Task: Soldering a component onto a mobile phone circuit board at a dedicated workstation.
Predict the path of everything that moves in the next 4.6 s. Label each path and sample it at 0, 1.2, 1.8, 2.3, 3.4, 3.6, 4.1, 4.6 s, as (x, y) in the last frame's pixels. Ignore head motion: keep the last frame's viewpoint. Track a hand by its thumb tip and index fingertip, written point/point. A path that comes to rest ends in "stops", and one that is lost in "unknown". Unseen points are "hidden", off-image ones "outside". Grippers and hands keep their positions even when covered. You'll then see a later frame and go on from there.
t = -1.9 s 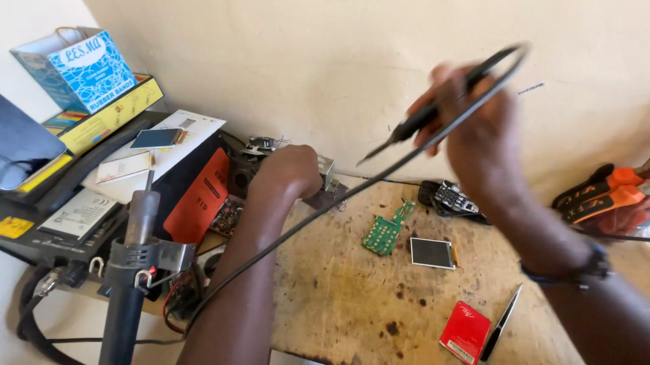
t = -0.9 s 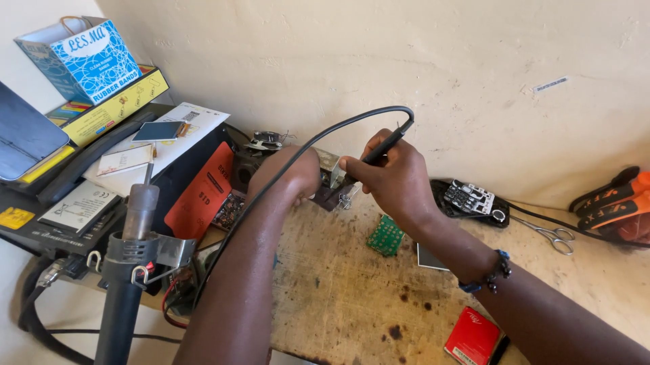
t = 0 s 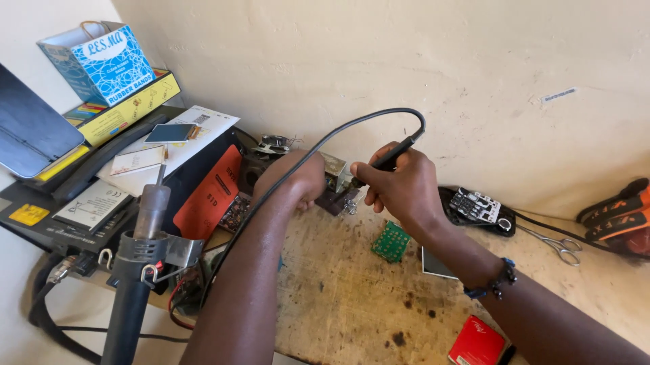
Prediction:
black corded soldering iron: (376, 167) (551, 158) (547, 201) (532, 214) (525, 232) stops
small phone LCD screen with orange ribbon cable: (436, 266) (436, 266) (459, 263) (452, 265) (444, 256) stops
left hand: (314, 189)/(316, 206) (332, 188)/(325, 180) (470, 284)/(469, 263) (450, 269)/(466, 268) (450, 270)/(454, 260) (448, 264)/(454, 259) (447, 254)/(455, 258) (447, 247)/(456, 258)
right hand: (353, 169)/(367, 177) (518, 150)/(542, 156) (528, 198)/(534, 188) (508, 212)/(522, 202) (500, 225)/(520, 226) stops

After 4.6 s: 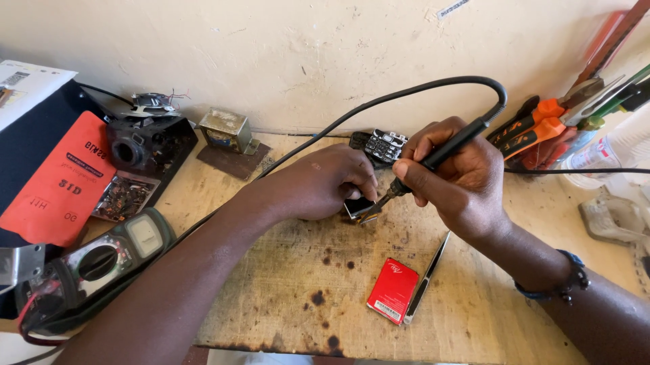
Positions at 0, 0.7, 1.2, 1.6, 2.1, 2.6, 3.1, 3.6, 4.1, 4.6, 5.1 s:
left hand: (363, 192)/(373, 201) (358, 188)/(373, 202) (357, 189)/(373, 204) (358, 189)/(373, 203) (358, 189)/(373, 203) (357, 188)/(371, 202) (357, 185)/(371, 203) (357, 184)/(372, 201) (356, 191)/(371, 202) (350, 189)/(370, 202) (351, 189)/(371, 203)
right hand: (400, 164)/(419, 160) (400, 163)/(419, 161) (400, 164)/(419, 160) (400, 164)/(419, 161) (404, 160)/(423, 159) (400, 161)/(418, 158) (397, 158)/(415, 158) (396, 159)/(415, 157) (396, 151)/(424, 156) stops

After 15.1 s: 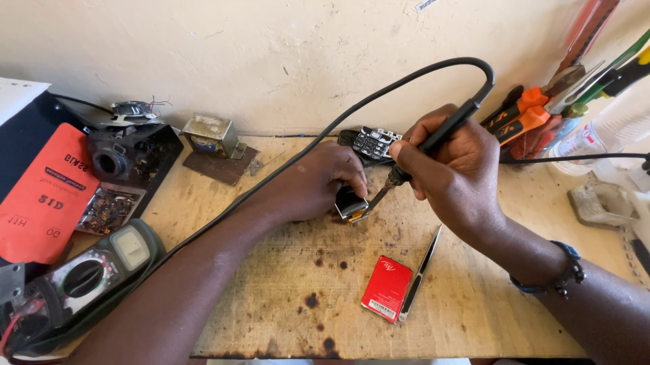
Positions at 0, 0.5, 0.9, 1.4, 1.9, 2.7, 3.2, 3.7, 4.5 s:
left hand: (342, 188)/(361, 202) (350, 190)/(363, 202) (341, 186)/(363, 201) (347, 189)/(363, 202) (342, 188)/(362, 202) (363, 189)/(365, 195) (365, 198)/(366, 196) (364, 193)/(364, 194) (361, 189)/(364, 194)

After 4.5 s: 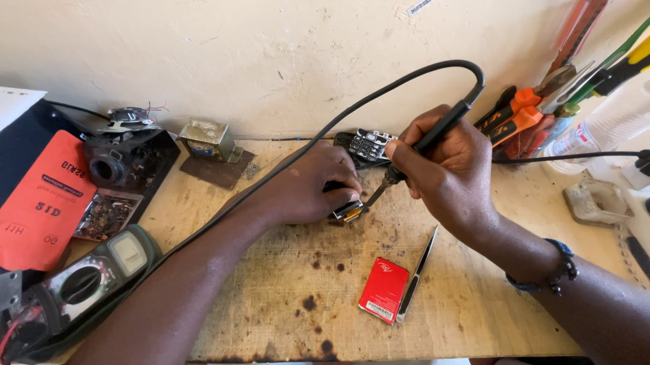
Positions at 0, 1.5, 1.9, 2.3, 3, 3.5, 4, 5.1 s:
black corded soldering iron: (414, 153) (415, 152) (414, 153) (416, 152) (415, 152) (415, 152) (439, 137) (443, 140)
small phone LCD screen with orange ribbon cable: (345, 206) (346, 206) (345, 206) (345, 205) (345, 205) (345, 205) (344, 204) (343, 189)
right hand: (388, 143)/(412, 149) (389, 142)/(414, 150) (390, 142)/(415, 150) (390, 142)/(413, 149) (389, 140)/(414, 149) (389, 141)/(414, 149) (408, 129)/(431, 135) (411, 125)/(433, 136)

